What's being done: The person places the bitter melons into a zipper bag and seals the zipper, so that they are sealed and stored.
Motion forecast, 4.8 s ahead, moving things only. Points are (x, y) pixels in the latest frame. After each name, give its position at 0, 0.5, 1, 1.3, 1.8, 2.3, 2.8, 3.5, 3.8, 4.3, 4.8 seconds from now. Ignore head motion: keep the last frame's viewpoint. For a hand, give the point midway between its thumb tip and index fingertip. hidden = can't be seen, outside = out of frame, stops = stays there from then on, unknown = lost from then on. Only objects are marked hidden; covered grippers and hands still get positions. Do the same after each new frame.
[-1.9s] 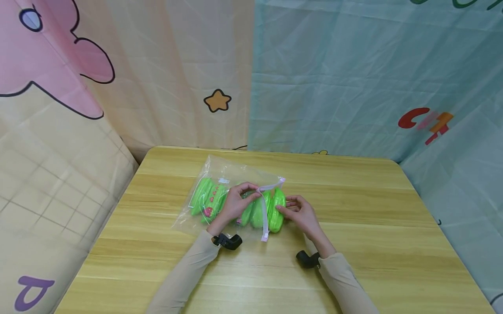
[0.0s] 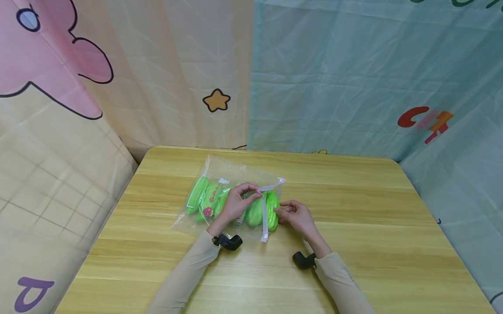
clear plastic zipper bag: (227, 199) (227, 199) (226, 198) (226, 198) (226, 198) (226, 196) (230, 196) (235, 193) (239, 191) (244, 188) (248, 188)
green bitter melon: (273, 211) (272, 211) (271, 211) (271, 210) (272, 210) (272, 206) (273, 196) (273, 178) (274, 173) (274, 166) (272, 160)
left hand: (259, 195) (259, 195) (259, 195) (258, 194) (256, 191) (253, 187) (245, 179) (237, 168) stops
right hand: (276, 209) (275, 209) (275, 209) (275, 209) (278, 210) (279, 208) (285, 200) (273, 208) (269, 204) (275, 197) (282, 187)

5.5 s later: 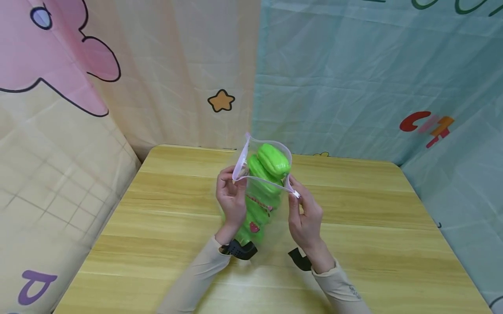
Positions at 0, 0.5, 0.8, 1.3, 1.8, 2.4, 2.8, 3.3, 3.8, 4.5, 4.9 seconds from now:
clear plastic zipper bag: (259, 194) (269, 197) (269, 200) (268, 204) (266, 207) (268, 200) (270, 194) (274, 195) (276, 198) (273, 196) (272, 193)
green bitter melon: (274, 161) (278, 162) (277, 166) (273, 171) (270, 175) (274, 172) (276, 171) (277, 173) (278, 179) (274, 175) (273, 174)
left hand: (239, 177) (244, 186) (246, 190) (239, 192) (229, 160) (220, 161) (222, 167) (226, 171) (234, 179) (220, 165) (221, 165)
right hand: (288, 189) (299, 189) (301, 194) (305, 202) (307, 204) (319, 188) (320, 179) (321, 177) (322, 179) (329, 178) (327, 180)

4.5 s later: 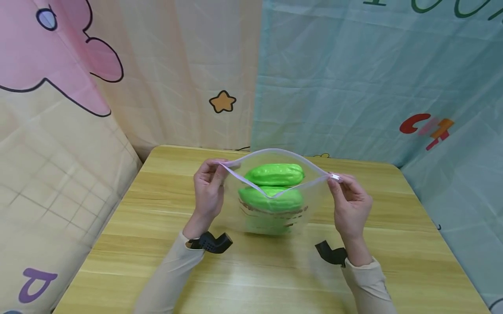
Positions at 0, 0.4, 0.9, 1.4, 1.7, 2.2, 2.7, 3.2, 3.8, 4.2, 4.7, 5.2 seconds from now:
clear plastic zipper bag: (273, 196) (272, 193) (272, 193) (273, 193) (275, 195) (276, 194) (275, 194) (274, 195) (273, 197) (274, 199) (279, 200) (285, 200)
green bitter melon: (275, 175) (274, 175) (275, 176) (277, 181) hidden hidden hidden (273, 182) (269, 186) (268, 186) (274, 187) (280, 186)
left hand: (222, 165) (223, 165) (218, 158) (292, 182) (323, 181) (323, 183) (318, 182) (300, 178) (281, 174) (269, 172) (255, 170) (240, 167)
right hand: (329, 178) (327, 181) (327, 181) (324, 182) (324, 181) (322, 182) (322, 181) (326, 179) (328, 178) (330, 178) (337, 179) (345, 179)

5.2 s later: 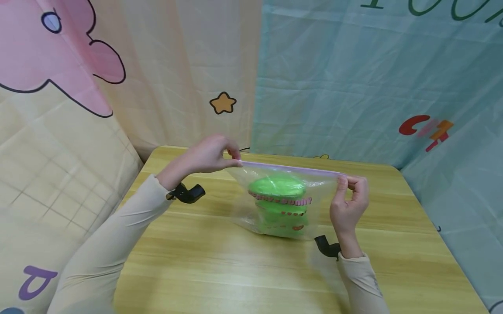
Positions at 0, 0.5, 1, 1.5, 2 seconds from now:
clear plastic zipper bag: (282, 200) (282, 199) (277, 198) (278, 200) (275, 211)
left hand: (238, 167) (230, 163) (235, 154) (241, 156) (239, 173)
right hand: (342, 179) (343, 178) (326, 175) (316, 178) (305, 184)

